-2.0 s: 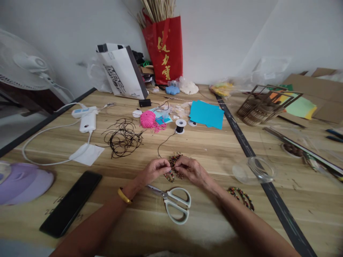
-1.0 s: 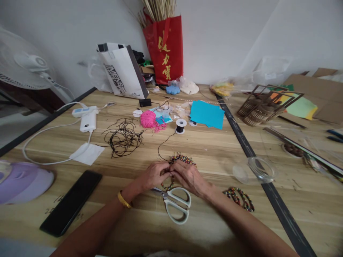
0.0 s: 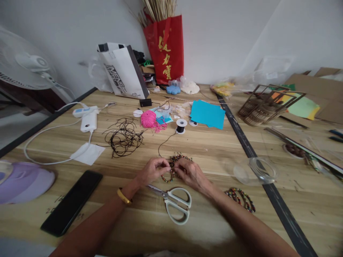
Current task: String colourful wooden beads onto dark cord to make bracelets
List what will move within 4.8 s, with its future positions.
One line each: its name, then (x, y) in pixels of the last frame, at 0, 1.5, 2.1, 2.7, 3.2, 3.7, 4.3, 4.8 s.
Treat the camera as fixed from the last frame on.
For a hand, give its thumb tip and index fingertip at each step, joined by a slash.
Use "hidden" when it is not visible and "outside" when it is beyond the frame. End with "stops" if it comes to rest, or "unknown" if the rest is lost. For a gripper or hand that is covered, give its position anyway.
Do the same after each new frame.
colourful wooden bead bracelet: (168, 176) (169, 176) (169, 180) (168, 179) (168, 180) (167, 181) (167, 181) (165, 183)
left hand: (170, 169)/(168, 171) (169, 170)/(170, 171) (173, 178)/(170, 177) (173, 174)/(170, 173) (173, 176)/(171, 175) (173, 176)/(169, 175) (171, 175)/(171, 175) (171, 175)/(172, 176)

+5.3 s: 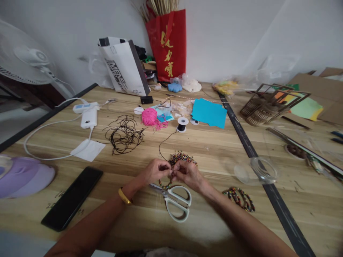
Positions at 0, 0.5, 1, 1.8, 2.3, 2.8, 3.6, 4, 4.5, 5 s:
colourful wooden bead bracelet: (166, 181) (167, 182) (171, 178) (170, 173) (172, 176) (172, 176) (171, 179) (171, 179) (171, 179) (170, 176)
left hand: (172, 172)/(171, 176) (170, 172)/(170, 175) (172, 168)/(169, 171) (172, 166)/(170, 169) (172, 167)/(171, 168) (173, 169)/(171, 170) (175, 172)/(171, 172) (173, 171)/(171, 172) (175, 169)/(171, 172) (173, 167)/(170, 169)
right hand: (172, 173)/(175, 174) (173, 173)/(174, 174) (175, 169)/(172, 173) (174, 167)/(172, 168) (175, 168)/(173, 170) (175, 169)/(173, 171) (174, 170)/(174, 171) (175, 170)/(172, 172) stops

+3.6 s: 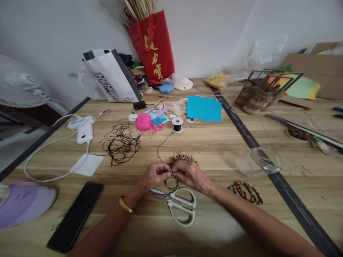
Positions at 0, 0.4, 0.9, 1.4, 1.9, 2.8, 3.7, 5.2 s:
colourful wooden bead bracelet: (171, 183) (172, 183) (171, 183) (169, 181) (166, 176) (174, 177) (175, 179) (175, 173)
left hand: (174, 176)/(171, 175) (173, 175)/(171, 176) (173, 173)/(171, 176) (171, 171)/(169, 173) (168, 170)/(167, 172) (172, 174)/(172, 176) (172, 173)/(173, 176) (170, 166)/(169, 171)

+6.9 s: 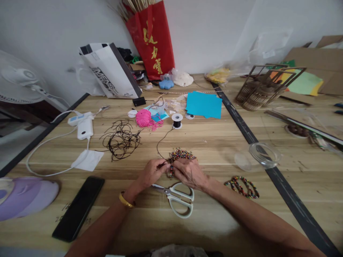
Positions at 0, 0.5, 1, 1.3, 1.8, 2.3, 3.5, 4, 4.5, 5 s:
colourful wooden bead bracelet: (170, 172) (170, 172) (170, 173) (170, 173) (170, 172) (170, 172) (171, 172) (168, 174) (162, 163) (157, 163)
left hand: (170, 166)/(167, 172) (169, 160)/(168, 169) (171, 162)/(169, 169) (172, 162)/(170, 170) (169, 160)/(168, 167) (169, 160)/(168, 167) (167, 164)/(172, 159) (168, 167)/(170, 167) (163, 160)/(163, 161) (161, 158)/(160, 156)
right hand: (174, 169)/(176, 173) (174, 170)/(173, 173) (175, 171)/(173, 173) (175, 171)/(172, 174) (174, 171)/(172, 172) (174, 170)/(175, 175) (170, 170)/(168, 172) (169, 171)/(168, 175) (177, 176)/(176, 176) (177, 201)/(166, 189)

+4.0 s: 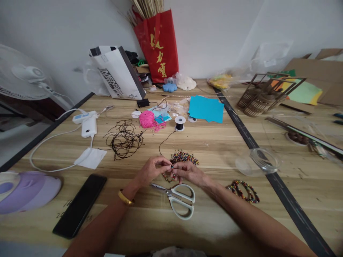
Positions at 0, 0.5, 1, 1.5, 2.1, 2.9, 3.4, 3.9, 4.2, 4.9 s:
colourful wooden bead bracelet: (170, 174) (165, 164) (160, 163) (155, 160) (162, 168) (167, 176) (167, 175) (166, 166) stops
white-handled scissors: (175, 197) (175, 197) (174, 197) (183, 190) (191, 177) (185, 177) (183, 176) (190, 176) (190, 177) (189, 182)
left hand: (171, 168)/(172, 167) (166, 160)/(166, 161) (164, 158)/(162, 157) (158, 152)/(156, 152) (165, 159)/(164, 158) (173, 169)/(173, 168) (173, 168)/(174, 167) (170, 166)/(169, 163) (169, 165)/(167, 161) (166, 163)/(164, 158)
right hand: (172, 172)/(170, 176) (179, 177)/(178, 177) (178, 202)/(168, 189) (190, 202)/(179, 189) (186, 189)/(185, 167) (187, 186)/(181, 170) (185, 185)/(179, 170) (185, 181)/(184, 170) (185, 182)/(183, 171) (185, 188)/(181, 175)

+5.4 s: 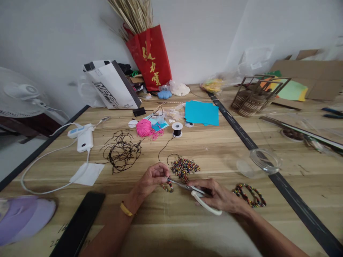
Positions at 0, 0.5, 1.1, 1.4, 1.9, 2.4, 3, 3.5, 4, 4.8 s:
colourful wooden bead bracelet: (167, 186) (167, 186) (167, 188) (166, 187) (162, 173) (168, 177) (184, 188) (238, 199) (243, 196) (223, 171)
white-handled scissors: (197, 193) (197, 197) (197, 202) (197, 202) (194, 198) (182, 204) (184, 207) stops
left hand: (168, 181)/(167, 173) (168, 182)/(167, 175) (168, 184)/(168, 176) (166, 181)/(166, 174) (160, 171)/(159, 164) (168, 174)/(166, 168) (188, 199)/(186, 186) (180, 182)/(179, 180) (173, 174)/(173, 173) (160, 183)/(161, 177)
right hand: (195, 200)/(187, 188) (193, 207)/(187, 197) (192, 207)/(196, 210) (191, 205)/(194, 210) (193, 203)/(187, 194) (186, 216)/(183, 215) (188, 202)/(181, 194) (239, 189)/(237, 191) (245, 196)/(249, 189) (206, 184)/(201, 176)

